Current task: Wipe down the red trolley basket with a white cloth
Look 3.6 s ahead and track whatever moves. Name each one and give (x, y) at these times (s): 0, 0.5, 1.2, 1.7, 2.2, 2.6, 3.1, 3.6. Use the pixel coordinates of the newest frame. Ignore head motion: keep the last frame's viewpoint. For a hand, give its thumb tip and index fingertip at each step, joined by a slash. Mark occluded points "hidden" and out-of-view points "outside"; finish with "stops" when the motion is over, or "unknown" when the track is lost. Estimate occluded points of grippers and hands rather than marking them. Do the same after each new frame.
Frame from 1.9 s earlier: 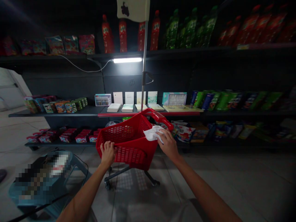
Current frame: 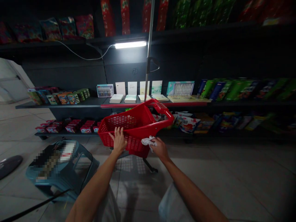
white cloth: (148, 142) (157, 141) (153, 142) (160, 137) (154, 148) (159, 138) (162, 128) (155, 121)
left hand: (124, 138)/(122, 128) (131, 135)/(126, 129) (132, 137)/(128, 129) (133, 138)/(129, 130) (132, 138)/(129, 130) (132, 139)/(129, 130) (132, 141)/(129, 131) (134, 142)/(130, 131)
right hand: (152, 143)/(150, 141) (155, 142)/(155, 139) (150, 144)/(155, 139) (157, 138)/(161, 136) (152, 145)/(152, 143) (158, 138)/(160, 136) (162, 134)/(160, 130) (160, 122)/(158, 122)

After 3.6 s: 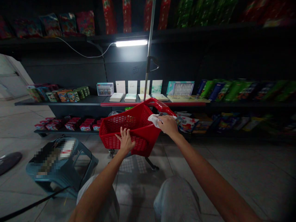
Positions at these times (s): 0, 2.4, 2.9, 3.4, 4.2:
red shopping trolley: (132, 130) (125, 131) (128, 129) (130, 130) (128, 132)
white cloth: (154, 120) (127, 141) (128, 137) (128, 129) (137, 123)
left hand: (133, 140)/(130, 130) (133, 149)/(132, 139) (132, 147)/(130, 134) (130, 146)/(120, 127) (123, 148)/(117, 130)
right hand: (159, 121)/(157, 121) (131, 139)/(126, 136) (131, 133)/(127, 133) (133, 129)/(129, 128) (141, 121)/(141, 122)

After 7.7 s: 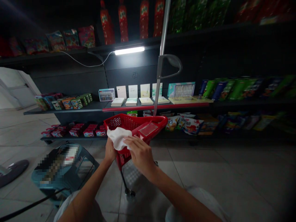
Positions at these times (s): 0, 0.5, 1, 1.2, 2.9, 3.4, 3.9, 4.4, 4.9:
red shopping trolley: hidden (130, 135) (130, 135) (129, 135) (127, 137) (126, 137) (122, 138) (122, 140) (129, 138)
white cloth: (119, 138) (115, 140) (123, 139) (126, 139) (165, 134) (177, 123) (147, 122) (147, 116) (150, 124)
right hand: (130, 145)/(122, 141) (115, 152)/(111, 148) (125, 155)/(120, 155) (135, 150)/(132, 151) (159, 138)/(165, 133) (164, 128)/(167, 125) (153, 122)/(156, 123) (156, 113)/(160, 113) (157, 119)/(161, 118)

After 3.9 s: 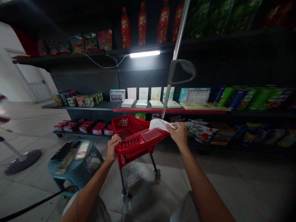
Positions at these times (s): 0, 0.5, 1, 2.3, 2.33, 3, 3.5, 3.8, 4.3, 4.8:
red shopping trolley: (136, 138) (137, 140) (143, 139) (141, 143) (141, 143) (139, 145) (143, 146) (148, 147) (153, 145) (153, 141)
white cloth: (160, 125) (161, 118) (164, 127) (163, 128) (163, 129) (160, 139) (156, 146) (150, 151) (139, 147) (131, 138)
left hand: (118, 141)/(119, 147) (112, 141)/(113, 147) (124, 143)/(129, 143) (121, 137)/(121, 140) (120, 137)/(121, 139) (128, 140)/(108, 138) (123, 135)/(108, 131) (119, 131)/(110, 126) (125, 134)/(121, 132) (121, 126)/(118, 125)
right hand: (168, 125)/(171, 127) (172, 117)/(175, 117) (172, 123)/(176, 123) (172, 116)/(173, 112) (172, 118)/(172, 114) (167, 134)/(167, 132) (162, 143)/(163, 141) (155, 148)/(157, 145) (141, 145)/(143, 143) (136, 139)/(136, 137)

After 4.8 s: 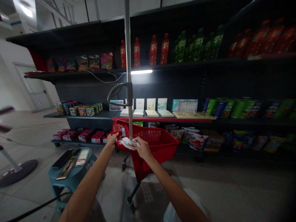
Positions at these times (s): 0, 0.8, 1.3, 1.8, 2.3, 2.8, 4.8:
white cloth: (129, 143) (136, 145) (127, 146) (143, 150) (154, 152) (142, 134) (150, 144)
left hand: (120, 133)/(118, 132) (123, 136)/(123, 138) (121, 133)/(122, 134) (118, 133)/(120, 134) stops
right hand: (133, 144)/(133, 142) (142, 135)/(139, 132) (127, 141)/(125, 134) (146, 145)/(143, 141) (157, 146)/(153, 140) (146, 133)/(142, 128) (152, 146)/(148, 141)

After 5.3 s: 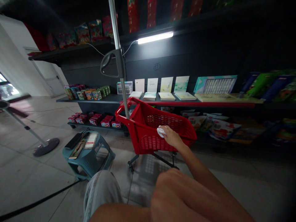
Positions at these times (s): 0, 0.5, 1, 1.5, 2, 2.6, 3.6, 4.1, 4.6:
white cloth: (161, 131) (161, 132) (158, 129) (151, 127) (184, 135) (175, 130) (185, 134) (193, 136) (188, 132)
right hand: (164, 133)/(159, 127) (163, 133)/(159, 127) (159, 131)/(156, 123) (155, 132)/(150, 124) (185, 137)/(180, 131) (176, 133)/(172, 126) (190, 137)/(184, 128) (194, 143)/(189, 132) (188, 134)/(185, 130)

